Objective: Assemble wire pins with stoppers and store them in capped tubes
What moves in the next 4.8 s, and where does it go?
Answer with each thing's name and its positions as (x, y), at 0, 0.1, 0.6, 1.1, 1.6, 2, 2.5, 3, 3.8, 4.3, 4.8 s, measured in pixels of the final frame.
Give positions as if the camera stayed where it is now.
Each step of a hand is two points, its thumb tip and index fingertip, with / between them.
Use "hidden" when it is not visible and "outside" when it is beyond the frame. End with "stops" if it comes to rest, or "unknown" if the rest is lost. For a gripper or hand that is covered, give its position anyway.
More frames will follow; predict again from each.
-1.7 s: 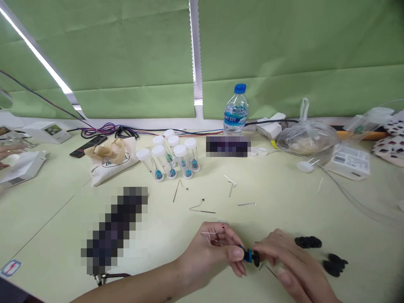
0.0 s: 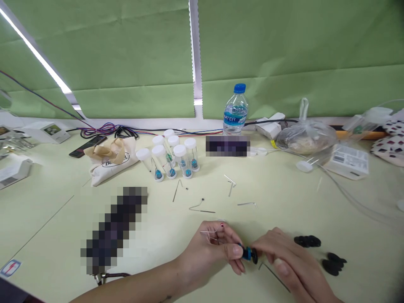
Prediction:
right hand: (277, 267)/(259, 259) (277, 265)/(258, 254) (280, 269)/(261, 264) (279, 268)/(257, 252) (283, 274)/(258, 257) (282, 271)/(257, 255) (284, 271)/(256, 248) (283, 274)/(255, 250) (281, 272)/(255, 250) (280, 273)/(253, 251) (281, 275)/(254, 247)

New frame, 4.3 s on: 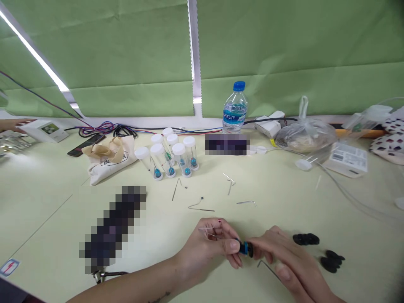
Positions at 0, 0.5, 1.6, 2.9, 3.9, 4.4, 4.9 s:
black and blue cylindrical piece with wire pins: (245, 248) (244, 247) (244, 247) (249, 253) (250, 257) (251, 258) (250, 262)
left hand: (243, 244)/(238, 243) (243, 244)/(237, 242) (242, 244)/(237, 241) (245, 251)/(242, 247) (248, 256)/(245, 252) (248, 258)/(245, 254) (250, 263)/(247, 258)
right hand: (278, 271)/(252, 249) (280, 273)/(253, 245) (281, 273)/(254, 244) (258, 259)/(253, 252) (260, 265)/(257, 265) (258, 266)/(256, 265) (260, 264)/(259, 272)

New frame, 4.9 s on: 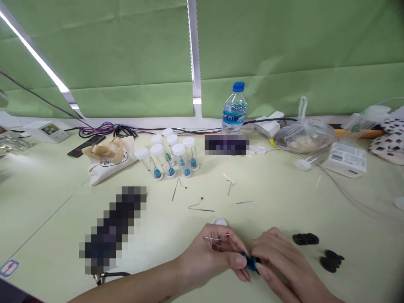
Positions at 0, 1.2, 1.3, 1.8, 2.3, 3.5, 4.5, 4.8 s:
left hand: (249, 263)/(247, 258) (246, 255)/(244, 252) (246, 256)/(244, 254) (247, 256)/(243, 252) (244, 252)/(245, 245) (246, 252)/(254, 242) (245, 251)/(253, 246) (250, 266)/(254, 253)
right hand: (259, 264)/(259, 272) (256, 264)/(254, 263) (256, 265)/(254, 265) (257, 264)/(255, 268) (259, 262)/(255, 261) (264, 247)/(254, 246) (267, 259)/(260, 263) (259, 268)/(256, 272)

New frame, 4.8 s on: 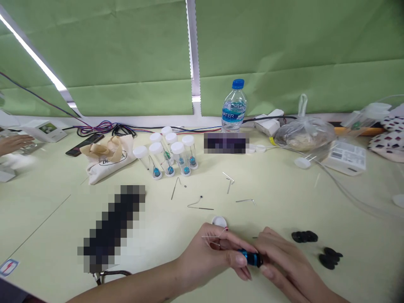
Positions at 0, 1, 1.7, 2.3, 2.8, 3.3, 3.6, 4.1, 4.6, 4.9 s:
left hand: (249, 264)/(253, 251) (250, 260)/(247, 251) (249, 263)/(248, 256) (250, 264)/(246, 254) (250, 263)/(244, 254) (250, 266)/(248, 255) (250, 267)/(248, 255) (249, 259)/(247, 252) (247, 258)/(246, 252) (251, 266)/(249, 258)
right hand: (258, 265)/(255, 270) (255, 262)/(256, 265) (257, 268)/(257, 272) (256, 268)/(256, 267) (255, 264)/(255, 264) (262, 263)/(259, 266) (261, 264)/(259, 266) (258, 260)/(259, 263) (257, 261)/(257, 262) (258, 268)/(261, 275)

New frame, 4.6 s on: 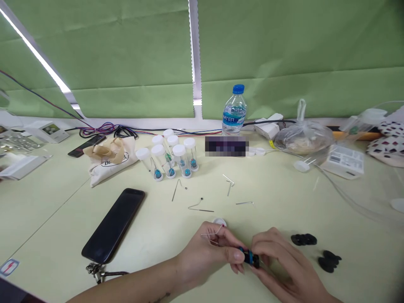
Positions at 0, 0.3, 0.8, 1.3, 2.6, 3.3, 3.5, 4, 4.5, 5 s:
left hand: (247, 259)/(246, 253) (251, 267)/(249, 259) (251, 265)/(248, 258) (248, 261)/(247, 256) (247, 261)/(247, 257) (246, 255)/(244, 252) (249, 263)/(248, 258) (246, 256)/(243, 252) (246, 257)/(245, 254) (248, 261)/(247, 256)
right hand: (256, 263)/(256, 264) (258, 270)/(261, 276) (256, 267)/(260, 274) (257, 267)/(257, 269) (257, 269)/(259, 271) (256, 264)/(253, 259) (258, 269)/(257, 273) (259, 262)/(256, 264) (257, 263)/(256, 265) (256, 269)/(255, 274)

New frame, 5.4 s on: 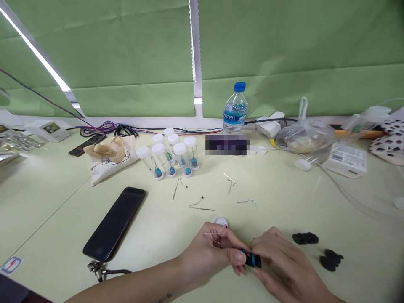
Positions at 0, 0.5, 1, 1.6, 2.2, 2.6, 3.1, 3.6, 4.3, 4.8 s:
black and blue cylindrical piece with wire pins: (251, 259) (250, 258) (250, 257) (250, 256) (250, 256) (250, 256) (250, 257) (249, 254) (252, 254) (250, 251)
left hand: (250, 258)/(248, 254) (248, 257)/(247, 253) (248, 257)/(247, 252) (248, 257)/(247, 253) (247, 255)/(246, 251) (246, 253)/(243, 249) (249, 256)/(246, 250) (246, 254)/(242, 249) (250, 254)/(244, 248) (247, 250)/(245, 245)
right hand: (257, 265)/(255, 269) (259, 263)/(257, 265) (260, 262)/(257, 265) (258, 261)/(255, 262) (258, 261)/(258, 263) (260, 257)/(255, 257) (257, 264)/(252, 264) (259, 266)/(253, 250) (261, 263)/(257, 262) (260, 255)/(260, 260)

